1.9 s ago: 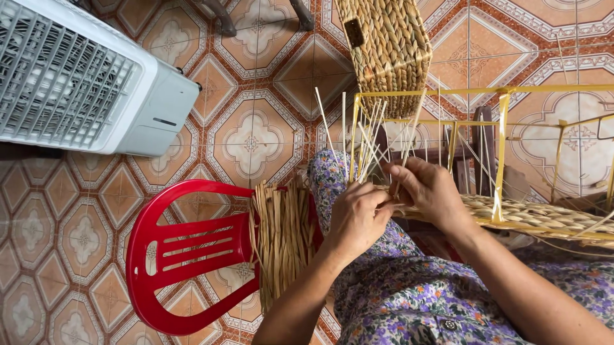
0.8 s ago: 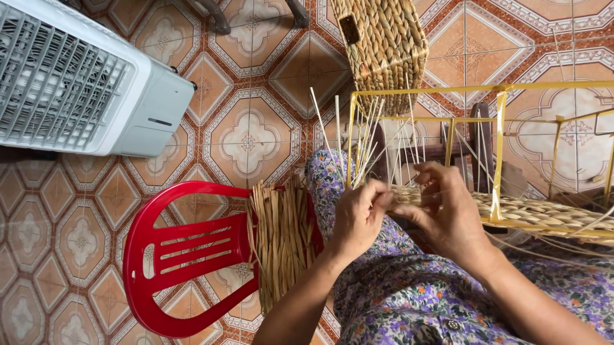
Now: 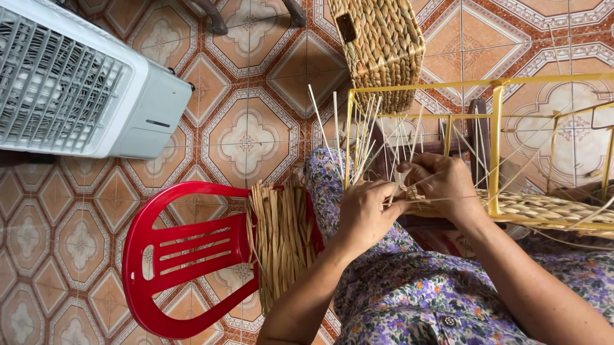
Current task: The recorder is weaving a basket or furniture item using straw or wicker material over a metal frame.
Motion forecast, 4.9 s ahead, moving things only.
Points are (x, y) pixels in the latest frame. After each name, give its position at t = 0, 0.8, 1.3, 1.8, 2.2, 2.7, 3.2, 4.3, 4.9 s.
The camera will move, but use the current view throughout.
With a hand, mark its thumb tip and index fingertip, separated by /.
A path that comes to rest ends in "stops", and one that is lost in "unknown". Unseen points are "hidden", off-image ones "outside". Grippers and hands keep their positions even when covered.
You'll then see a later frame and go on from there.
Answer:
yellow metal basket frame with partly woven straw: (496, 158) (495, 154) (493, 151) (494, 153) (496, 149) (500, 155) (496, 160) (500, 144) (500, 144)
left hand: (409, 206)/(399, 197) (402, 192)/(398, 194) (402, 191)/(397, 193) (411, 188)/(407, 188) (424, 190)/(426, 191) (449, 211)/(443, 199) (449, 199)/(442, 201) (433, 211)/(433, 191) (435, 206)/(433, 195)
right hand: (408, 168)/(405, 167) (437, 196)/(429, 192) (430, 180)/(425, 172) (423, 172)/(422, 150) (495, 265)/(481, 242) (465, 186)/(469, 174) (468, 141)/(467, 126) (466, 219)/(449, 192) (458, 205)/(465, 198)

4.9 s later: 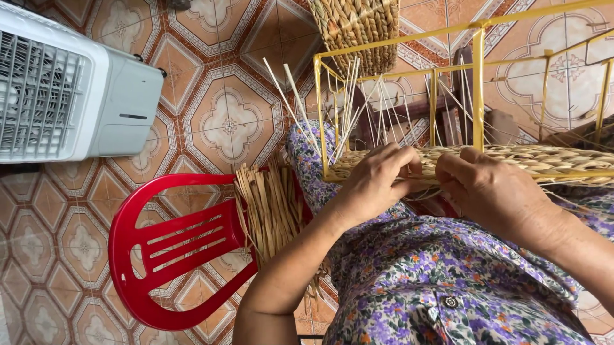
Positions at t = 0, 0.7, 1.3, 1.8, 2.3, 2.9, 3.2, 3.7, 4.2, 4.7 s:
yellow metal basket frame with partly woven straw: (478, 107) (475, 106) (476, 104) (465, 100) (466, 100) (489, 106) (481, 117) (477, 116) (486, 118) (491, 114)
left hand: (416, 183)/(412, 173) (413, 179)/(414, 165) (423, 152)/(418, 156) (370, 94)/(388, 97) (343, 170)/(340, 156) (492, 190)/(500, 162) (486, 180)/(489, 141) (481, 194)/(476, 180) (488, 209)/(499, 198) (490, 205)/(499, 201)
right hand: (438, 180)/(445, 172) (451, 191)/(470, 189) (455, 195)/(469, 189) (444, 239)/(445, 208) (437, 192)/(442, 150) (508, 188)/(514, 169) (499, 132)/(508, 112) (496, 145)/(502, 133) (496, 234)/(502, 230) (493, 237)/(503, 233)

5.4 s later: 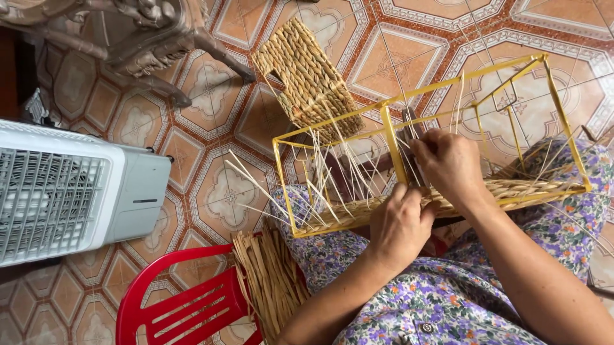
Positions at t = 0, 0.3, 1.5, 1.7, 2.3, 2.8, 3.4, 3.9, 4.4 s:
yellow metal basket frame with partly woven straw: (413, 153) (414, 151) (413, 163) (416, 162) (408, 164) (406, 161) (411, 159) (405, 162) (401, 162)
left hand: (435, 204)/(425, 197) (434, 201)/(422, 196) (450, 193)/(441, 171) (478, 208)/(462, 180) (473, 201)/(471, 191) (492, 213)/(482, 204) (480, 220)/(497, 216) (479, 194)/(476, 197) (495, 215)/(482, 202)
right hand: (414, 142)/(420, 146) (487, 177)/(481, 175) (464, 176)/(463, 170) (479, 185)/(476, 171) (497, 194)/(495, 185) (479, 173)/(479, 169) (513, 227)/(503, 224) (542, 211)/(533, 202) (498, 185)/(502, 178)

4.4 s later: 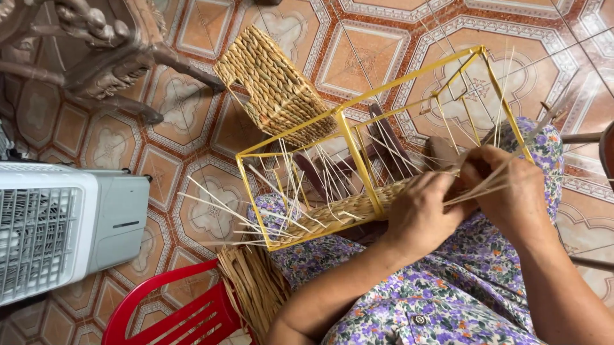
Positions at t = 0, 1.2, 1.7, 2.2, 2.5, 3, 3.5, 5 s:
yellow metal basket frame with partly woven straw: (372, 155) (373, 157) (365, 164) (369, 156) (369, 161) (365, 160) (366, 163) (367, 172)
left hand: (466, 197)/(453, 185) (467, 179)/(462, 176) (465, 197)/(460, 185) (487, 197)/(492, 191) (479, 193)/(483, 182) (478, 179)/(470, 178) (487, 203)/(476, 189) (490, 220)/(488, 200)
right hand: (466, 166)/(470, 158) (494, 178)/(495, 164) (469, 159)/(474, 140) (512, 175)/(526, 182) (524, 163)/(524, 165) (496, 167)/(495, 157) (496, 167)/(496, 167) (512, 218)/(507, 211)

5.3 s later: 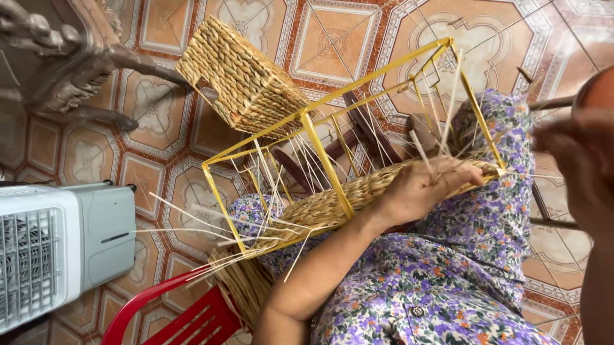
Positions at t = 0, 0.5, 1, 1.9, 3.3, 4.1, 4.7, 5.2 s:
yellow metal basket frame with partly woven straw: (345, 155) (347, 152) (349, 152) (349, 149) (349, 139) (345, 138) (339, 140) (334, 141)
left hand: (471, 185)/(479, 186) (442, 200)/(441, 191) (453, 196)/(447, 188) (450, 182)/(446, 173) (383, 197)/(352, 145) (409, 186)/(402, 176) (322, 237)/(315, 230) (259, 237)/(254, 222)
right hand: (475, 201)/(464, 182) (470, 208)/(431, 187) (476, 191)/(476, 178) (483, 182)/(506, 177) (472, 182)/(471, 155) (451, 182)/(444, 163) unknown

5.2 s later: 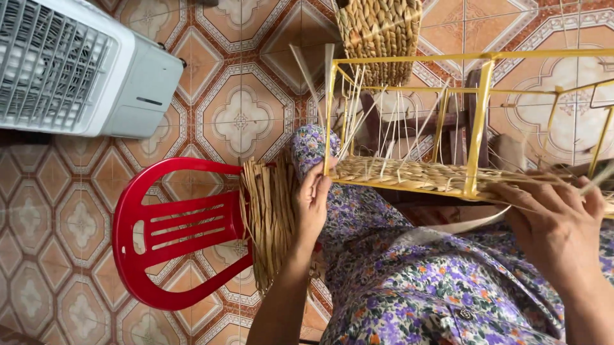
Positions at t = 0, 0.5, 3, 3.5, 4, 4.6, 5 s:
yellow metal basket frame with partly woven straw: (478, 129) (485, 124) (606, 126) stops
left hand: (329, 179)/(331, 163) (341, 191)/(346, 184) unknown
right hand: (500, 205)/(508, 180) (523, 197)/(518, 187) (346, 239)/(344, 233) (255, 168)/(242, 163) unknown

